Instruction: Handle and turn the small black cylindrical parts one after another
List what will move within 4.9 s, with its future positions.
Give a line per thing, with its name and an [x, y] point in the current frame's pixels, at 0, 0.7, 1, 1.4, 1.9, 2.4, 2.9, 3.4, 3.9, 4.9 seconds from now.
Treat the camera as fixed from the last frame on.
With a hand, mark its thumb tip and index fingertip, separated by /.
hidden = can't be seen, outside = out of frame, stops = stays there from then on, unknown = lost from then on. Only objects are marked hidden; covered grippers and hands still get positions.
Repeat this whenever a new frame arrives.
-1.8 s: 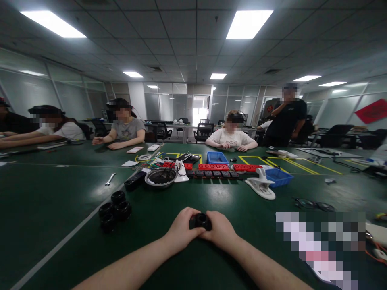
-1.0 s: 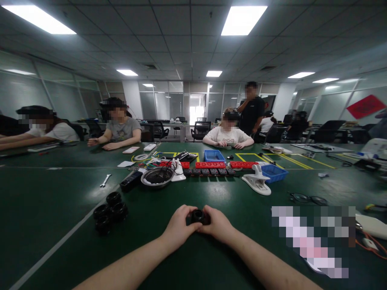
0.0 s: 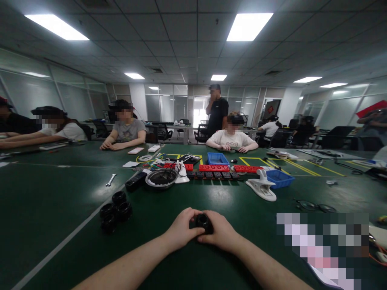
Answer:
right hand: [200, 240]/[200, 219] [203, 238]/[200, 220] [207, 236]/[202, 225] [201, 234]/[205, 222] [207, 240]/[203, 228] [201, 232]/[202, 219] [207, 234]/[202, 222] [202, 234]/[200, 218] [205, 238]/[202, 224] [208, 243]/[204, 228]

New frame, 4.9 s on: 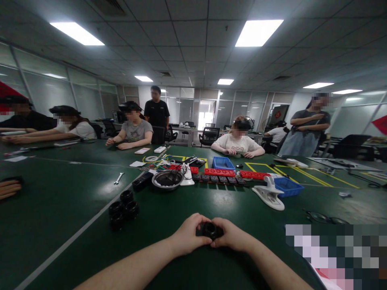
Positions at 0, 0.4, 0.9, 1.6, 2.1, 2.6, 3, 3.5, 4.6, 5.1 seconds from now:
left hand: [209, 243]/[211, 226] [209, 236]/[207, 223] [208, 239]/[210, 223] [208, 239]/[210, 223] [208, 235]/[207, 221] [208, 242]/[211, 221] [208, 244]/[214, 225] [212, 245]/[209, 228] [208, 238]/[208, 224] [208, 241]/[208, 225]
right hand: [214, 249]/[210, 233] [208, 236]/[212, 230] [213, 243]/[208, 230] [214, 246]/[207, 231] [206, 236]/[212, 229] [214, 246]/[208, 231] [215, 247]/[210, 235] [208, 253]/[213, 234] [208, 247]/[205, 227] [208, 248]/[212, 233]

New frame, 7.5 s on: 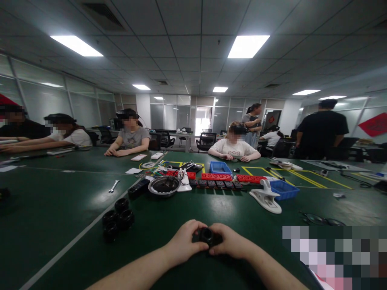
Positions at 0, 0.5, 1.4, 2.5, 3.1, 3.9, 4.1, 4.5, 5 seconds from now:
right hand: [212, 255]/[207, 240] [203, 247]/[207, 234] [209, 254]/[203, 233] [212, 254]/[205, 238] [203, 249]/[207, 234] [203, 245]/[208, 234] [205, 252]/[204, 233] [205, 251]/[209, 237] [208, 254]/[203, 236]

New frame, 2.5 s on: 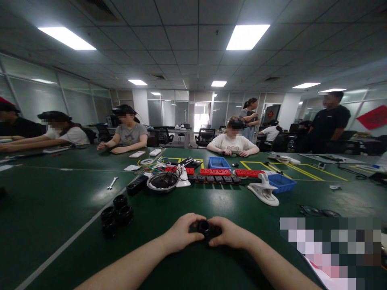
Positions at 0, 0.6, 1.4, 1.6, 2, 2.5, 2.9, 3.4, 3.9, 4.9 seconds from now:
right hand: [211, 246]/[204, 232] [201, 242]/[206, 228] [201, 238]/[207, 227] [203, 245]/[202, 226] [203, 244]/[207, 230] [206, 247]/[202, 229] [205, 245]/[208, 230] [207, 246]/[201, 228] [202, 238]/[208, 228] [200, 241]/[207, 230]

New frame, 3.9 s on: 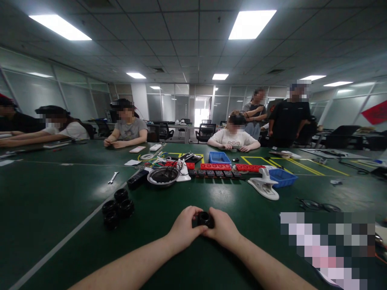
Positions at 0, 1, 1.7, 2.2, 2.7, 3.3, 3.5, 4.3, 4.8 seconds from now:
black threaded ring cap: [204, 218] [204, 219] [204, 220] [205, 220] [203, 218] [207, 214] [220, 203] [210, 215] [210, 215]
black cylindrical connector body: [201, 221] [200, 221] [201, 222] [202, 223] [201, 221] [198, 222] [199, 220] [206, 233] [246, 249]
left hand: [204, 229]/[204, 215] [204, 228]/[202, 215] [204, 229]/[204, 215] [204, 229]/[207, 215] [203, 227]/[204, 214] [204, 231]/[201, 220] [203, 230]/[197, 218] [199, 249]/[198, 238] [205, 260]/[206, 244]
right hand: [202, 231]/[208, 222] [200, 234]/[207, 223] [201, 233]/[208, 222] [209, 238]/[206, 223] [200, 233]/[206, 221] [203, 221]/[206, 209] [214, 206]/[215, 197] [206, 246]/[209, 224] [239, 258]/[241, 243]

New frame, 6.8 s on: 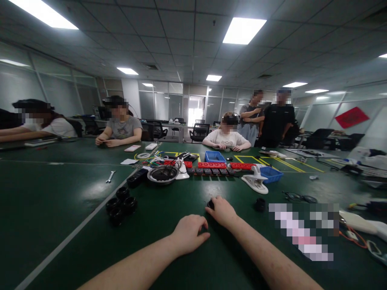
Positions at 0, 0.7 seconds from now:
black threaded ring cap: [211, 205] [270, 196]
right hand: [207, 209]/[210, 205] [265, 192]/[270, 188]

